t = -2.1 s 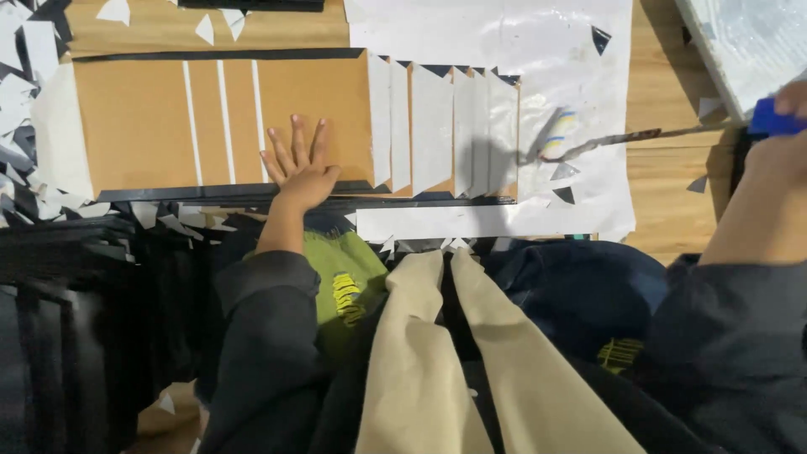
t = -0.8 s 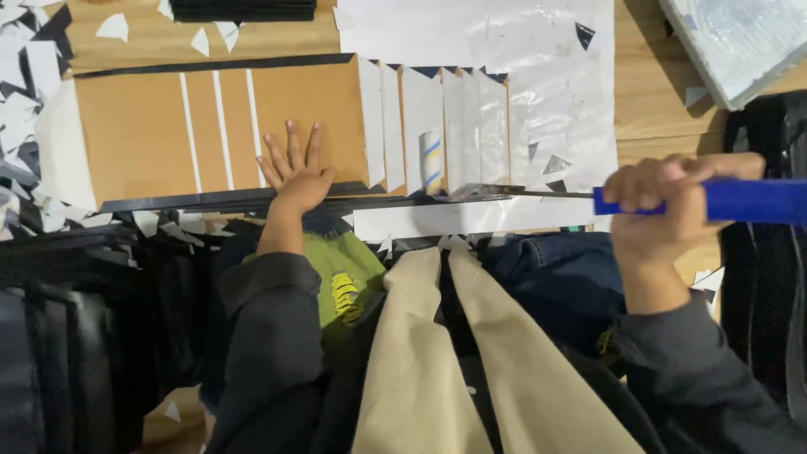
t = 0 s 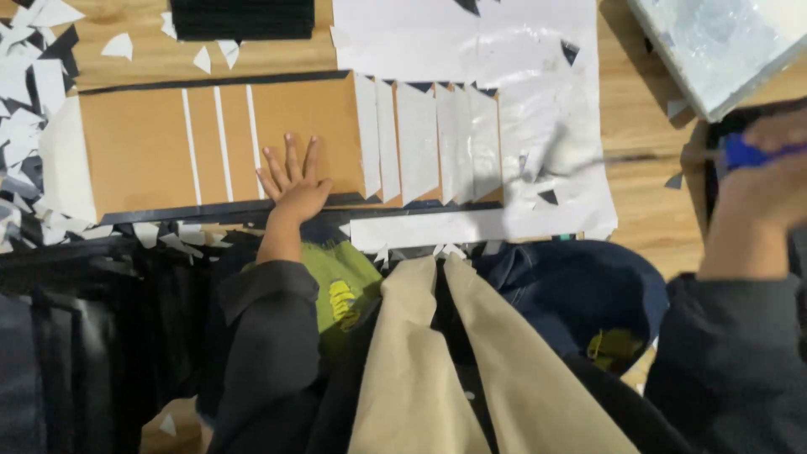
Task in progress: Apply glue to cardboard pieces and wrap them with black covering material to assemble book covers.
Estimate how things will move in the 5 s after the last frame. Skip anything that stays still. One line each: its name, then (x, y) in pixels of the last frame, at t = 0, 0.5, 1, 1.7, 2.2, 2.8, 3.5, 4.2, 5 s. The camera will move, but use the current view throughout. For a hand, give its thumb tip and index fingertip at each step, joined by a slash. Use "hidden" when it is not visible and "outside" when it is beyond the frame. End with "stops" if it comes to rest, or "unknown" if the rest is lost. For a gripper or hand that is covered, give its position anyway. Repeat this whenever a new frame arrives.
glue roller with blue handle: (739, 151) (650, 171) stops
black-wrapped cardboard book cover: (219, 145) (219, 145) (219, 145) (219, 145) (219, 145) (219, 145) (219, 145) (232, 147) (239, 149)
stack of black-edged cardboard covers: (441, 144) (441, 144) (441, 144) (441, 144) (441, 144) (441, 144) (441, 144) (448, 146) (460, 148)
left hand: (326, 180)/(313, 138) (323, 182)/(309, 141) (326, 182)/(312, 141) (325, 183)/(311, 140) (325, 182)/(311, 140) (325, 184)/(311, 141) (326, 181)/(313, 139) (337, 178)/(313, 144) (382, 209)/(385, 227)
right hand: outside/(794, 143) (638, 194)/(652, 142) (520, 190)/(534, 180) (514, 195)/(528, 188) (527, 188)/(538, 187) (537, 191)/(544, 192) (546, 187)/(543, 198) (522, 187)/(520, 192) (534, 178)/(527, 176)

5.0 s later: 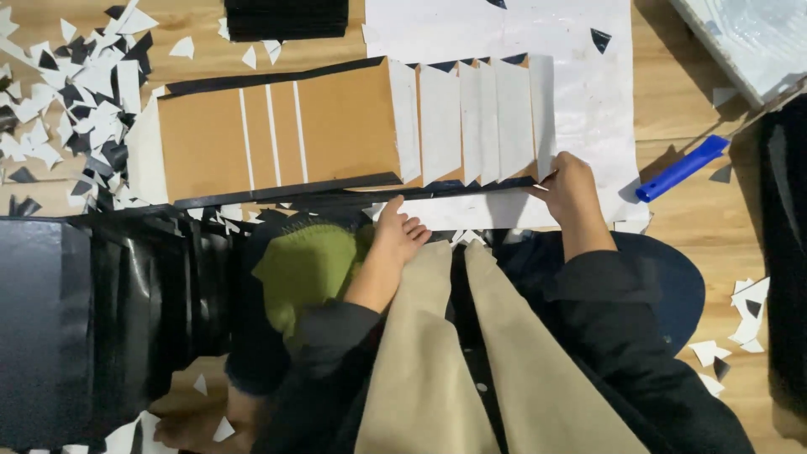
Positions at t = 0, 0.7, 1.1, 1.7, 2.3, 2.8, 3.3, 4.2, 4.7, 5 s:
black-wrapped cardboard book cover: (272, 135) (271, 134) (274, 130) (285, 129) (306, 132) (322, 135) (320, 130) (328, 130) (328, 125) (326, 116)
stack of black-edged cardboard covers: (467, 126) (465, 112) (469, 109) (474, 107) (495, 114) (514, 119) (519, 116) (513, 159) stops
left hand: (401, 196)/(406, 216) (314, 184)/(328, 196) (315, 152)/(318, 180) (332, 166)/(322, 194) (354, 170)/(345, 203) (370, 174)/(367, 196) (378, 167)/(373, 167) (233, 192)/(199, 206) (187, 175)/(179, 174) (152, 171)/(149, 146)
right hand: (554, 167)/(548, 167) (571, 151)/(568, 158) (574, 151)/(570, 159) (601, 134)/(586, 148) (632, 143)/(612, 152) (647, 141)/(643, 164) (633, 149)/(645, 164) (393, 197)/(398, 164) (398, 189)/(401, 162) (421, 180)/(415, 148)

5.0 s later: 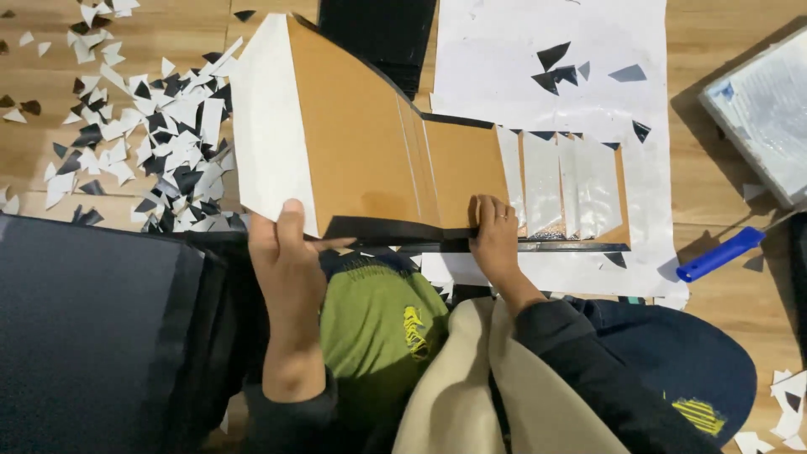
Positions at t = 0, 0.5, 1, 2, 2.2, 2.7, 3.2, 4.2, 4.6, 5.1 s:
black-wrapped cardboard book cover: (410, 164) (540, 140) (533, 149) outside outside outside outside outside stops
black-wrapped cardboard book cover: hidden (418, 181) (418, 181) (418, 181) (418, 181) (418, 181) (418, 181) (358, 179) (385, 163) (391, 152)
left hand: (288, 199)/(279, 175) (542, 106)/(540, 48) (471, 191)/(464, 188) unknown
right hand: (474, 231)/(476, 200) (492, 196)/(492, 199) (501, 198)/(503, 189) (482, 221)/(471, 218) (481, 217)/(469, 216) (479, 213)/(467, 214) (479, 205)/(469, 208) (456, 236)/(453, 212) (470, 216)/(483, 198) (461, 220)/(487, 184)

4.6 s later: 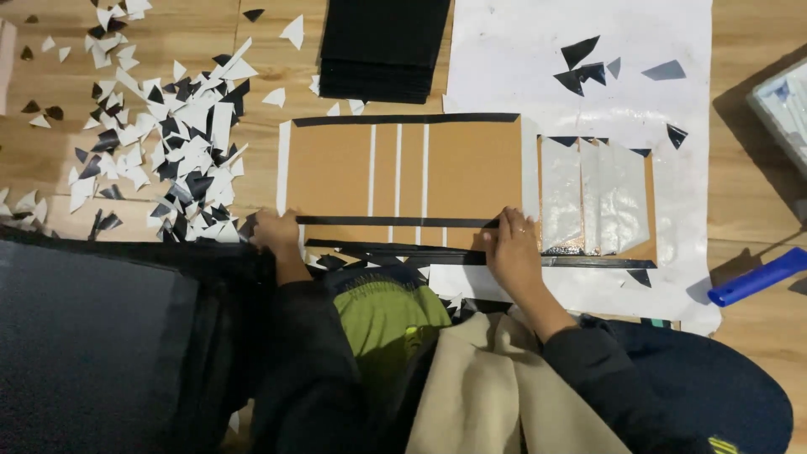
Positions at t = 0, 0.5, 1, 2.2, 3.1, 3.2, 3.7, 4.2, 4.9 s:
black-wrapped cardboard book cover: (400, 170) (405, 161) (582, 115) (594, 149) (579, 47) outside (399, 14) (397, 26) (399, 18)
left hand: (293, 211)/(269, 216) (267, 185)/(252, 179) (409, 185)/(403, 207) (467, 203)/(471, 184) (423, 94)/(411, 83) outside (404, 58)/(396, 62) (393, 55)/(391, 59) (373, 93)/(342, 65)
right hand: (485, 234)/(500, 215) (476, 237)/(505, 201) (514, 223)/(529, 208) (685, 269)/(624, 196) (805, 98)/(786, 95) outside/(765, 60) (634, 192)/(610, 182) (628, 190)/(605, 179) (533, 223)/(532, 208)

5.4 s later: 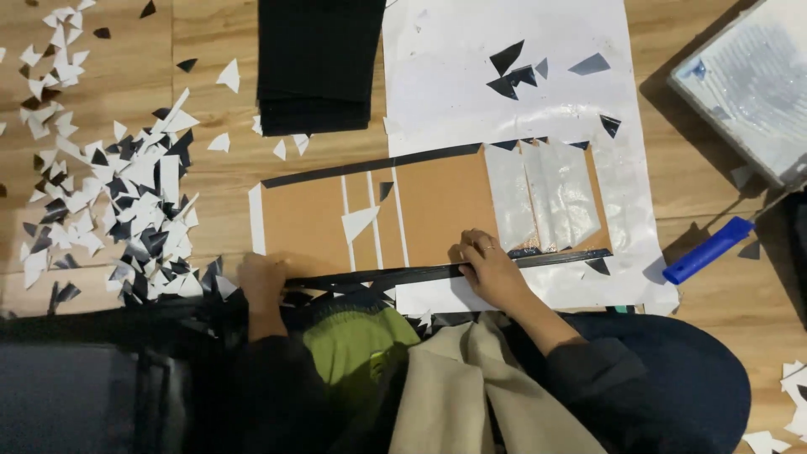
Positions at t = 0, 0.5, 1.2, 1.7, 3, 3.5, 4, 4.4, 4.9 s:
black-wrapped cardboard book cover: (375, 221) (391, 214) (389, 224) (510, 167) (494, 203) (523, 15) (373, 45) (315, 57) (314, 52)
left hand: (284, 265)/(261, 262) (276, 253)/(262, 255) (241, 319)/(246, 312) (430, 187)/(425, 167) (400, 259)/(400, 245) (432, 29)/(405, 15) unknown
right hand: (462, 267)/(459, 248) (470, 268)/(470, 247) (477, 268)/(459, 228) (461, 238)/(467, 237) (544, 208)/(527, 207) (650, 161)/(606, 136) (549, 172)/(521, 161) (520, 173)/(498, 169) (474, 172)/(467, 168)

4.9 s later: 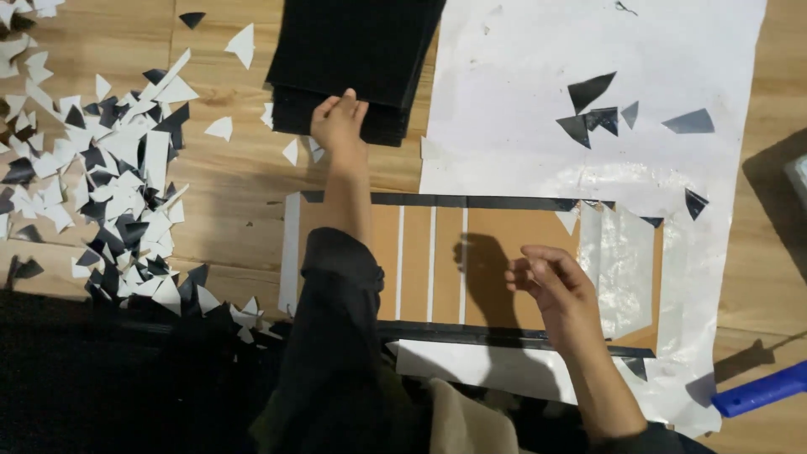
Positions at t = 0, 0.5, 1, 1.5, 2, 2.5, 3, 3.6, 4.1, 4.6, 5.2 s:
black-wrapped cardboard book cover: (431, 265) (431, 265) (431, 265) (430, 265) (434, 257) (431, 263) (519, 232) (547, 262) (621, 235) (467, 118) (346, 27)
left hand: (349, 92)/(336, 96) (354, 88)/(343, 93) (350, 93)/(334, 112) (304, 287)/(273, 272) (325, 299)/(288, 285) (271, 290)/(272, 277) (463, 450)/(478, 373) (450, 278)/(438, 268) (527, 231)/(511, 216) unknown
right hand: (532, 260)/(521, 246) (404, 89)/(407, 93) (407, 124)/(414, 142) (484, 350)/(489, 341) (489, 358)/(508, 327) (497, 348)/(522, 320) (498, 324)/(499, 335) (483, 335)/(482, 329) (525, 413)/(512, 356) (471, 350)/(458, 332) (482, 317)/(471, 306)

